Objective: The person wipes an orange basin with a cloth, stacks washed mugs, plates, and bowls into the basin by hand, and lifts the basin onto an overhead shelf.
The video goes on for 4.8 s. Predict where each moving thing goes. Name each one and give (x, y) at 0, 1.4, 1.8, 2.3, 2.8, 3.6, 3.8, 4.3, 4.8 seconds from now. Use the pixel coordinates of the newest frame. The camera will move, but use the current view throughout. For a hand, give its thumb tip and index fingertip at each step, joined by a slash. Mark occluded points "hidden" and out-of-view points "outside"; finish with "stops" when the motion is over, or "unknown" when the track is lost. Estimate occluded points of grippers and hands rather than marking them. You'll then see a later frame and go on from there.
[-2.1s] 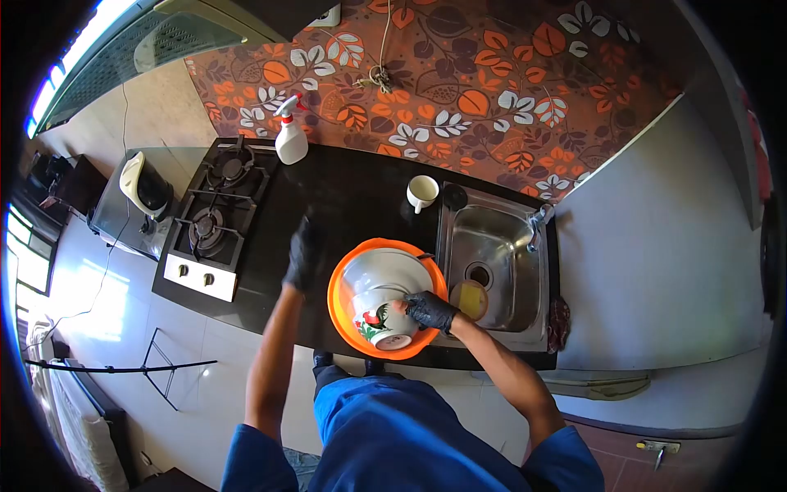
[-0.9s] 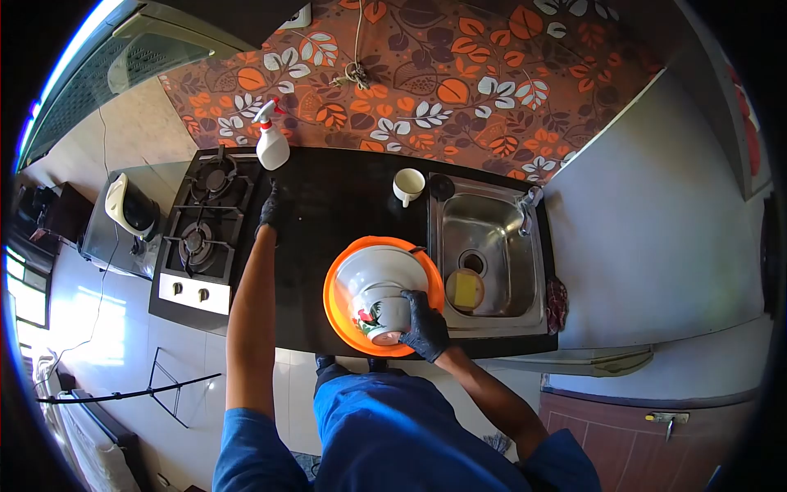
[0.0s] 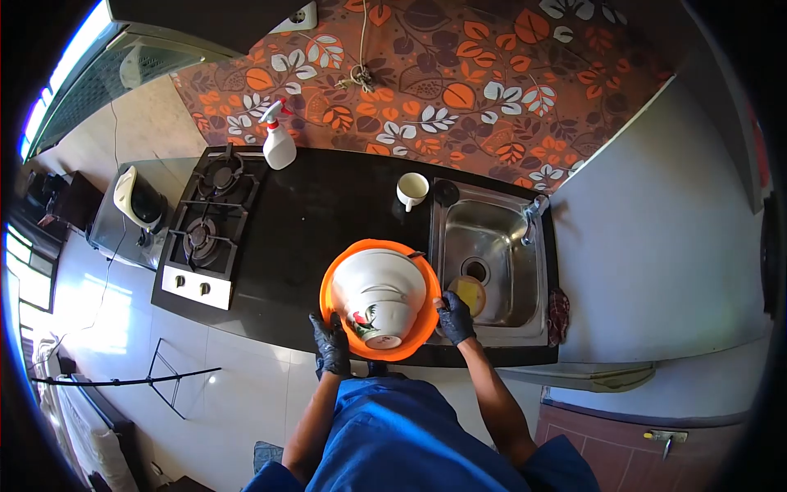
white mug: (412, 189) (412, 189) (412, 189) (412, 189) (412, 189) (412, 189) (412, 189) (415, 191) (436, 228)
stack of white plates and bowls: (380, 298) (371, 286) (372, 284) (369, 287) (374, 291) (374, 287) (371, 287) stops
left hand: (338, 313)/(325, 302) (339, 292)/(330, 269) (357, 300)/(349, 267) (363, 305)/(353, 270) (395, 276)/(399, 263) (404, 260)/(397, 258) (408, 262)/(400, 261) (402, 262)/(396, 262) (395, 260)/(392, 260)
right hand: (435, 301)/(439, 299) (417, 270)/(420, 266) (409, 270)/(412, 269) (397, 286)/(397, 282) (403, 291)/(402, 281) (415, 221)/(419, 219) (404, 212)/(408, 215) (415, 202)/(410, 209) (458, 231)/(457, 244)

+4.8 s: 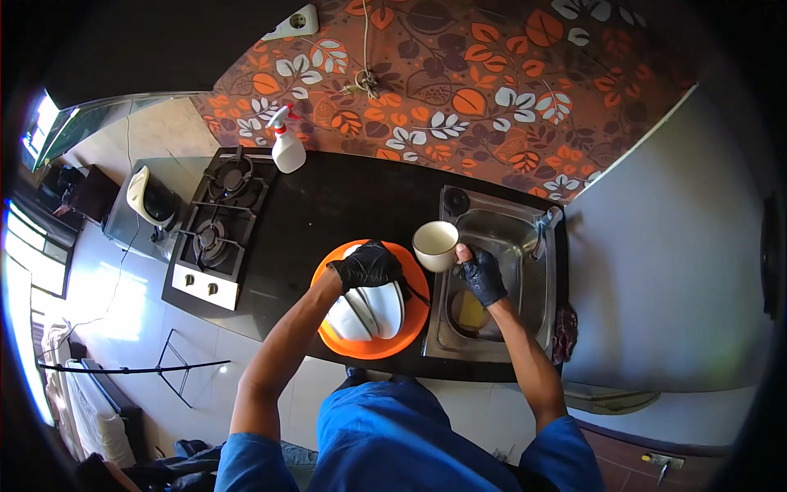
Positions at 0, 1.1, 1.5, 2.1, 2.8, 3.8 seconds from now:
white mug: (435, 245) (408, 282) (406, 280) (403, 280) (397, 277) (397, 277)
left hand: (394, 274)/(392, 273) (387, 277)/(386, 275) (388, 278)/(386, 275) (382, 271)/(383, 267) (324, 296)/(316, 290) (314, 284)/(322, 282)
right hand: (459, 248)/(459, 260) (417, 263)/(420, 276) (409, 256)/(414, 266) (399, 250)/(413, 263) (407, 344)/(414, 342) (428, 326)/(422, 308)

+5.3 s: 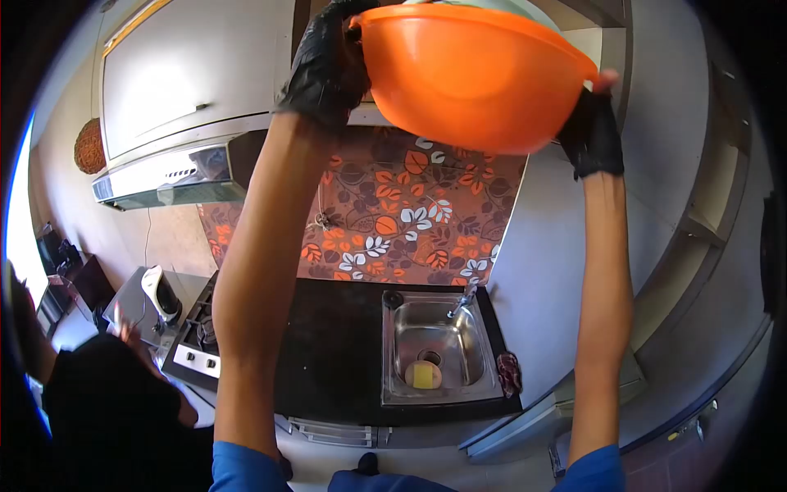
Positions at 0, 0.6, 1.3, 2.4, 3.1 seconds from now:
orange plastic basin: (473, 76) (431, 75) hidden hidden (450, 81)
left hand: (361, 33)/(368, 10) (356, 32)/(370, 38) (389, 121)/(387, 118) (412, 277)/(410, 250) (287, 371)/(284, 360)
right hand: (607, 76)/(556, 65) (507, 53)/(471, 64) (498, 134)/(495, 134) (482, 247)/(491, 226) (342, 357)/(347, 353)

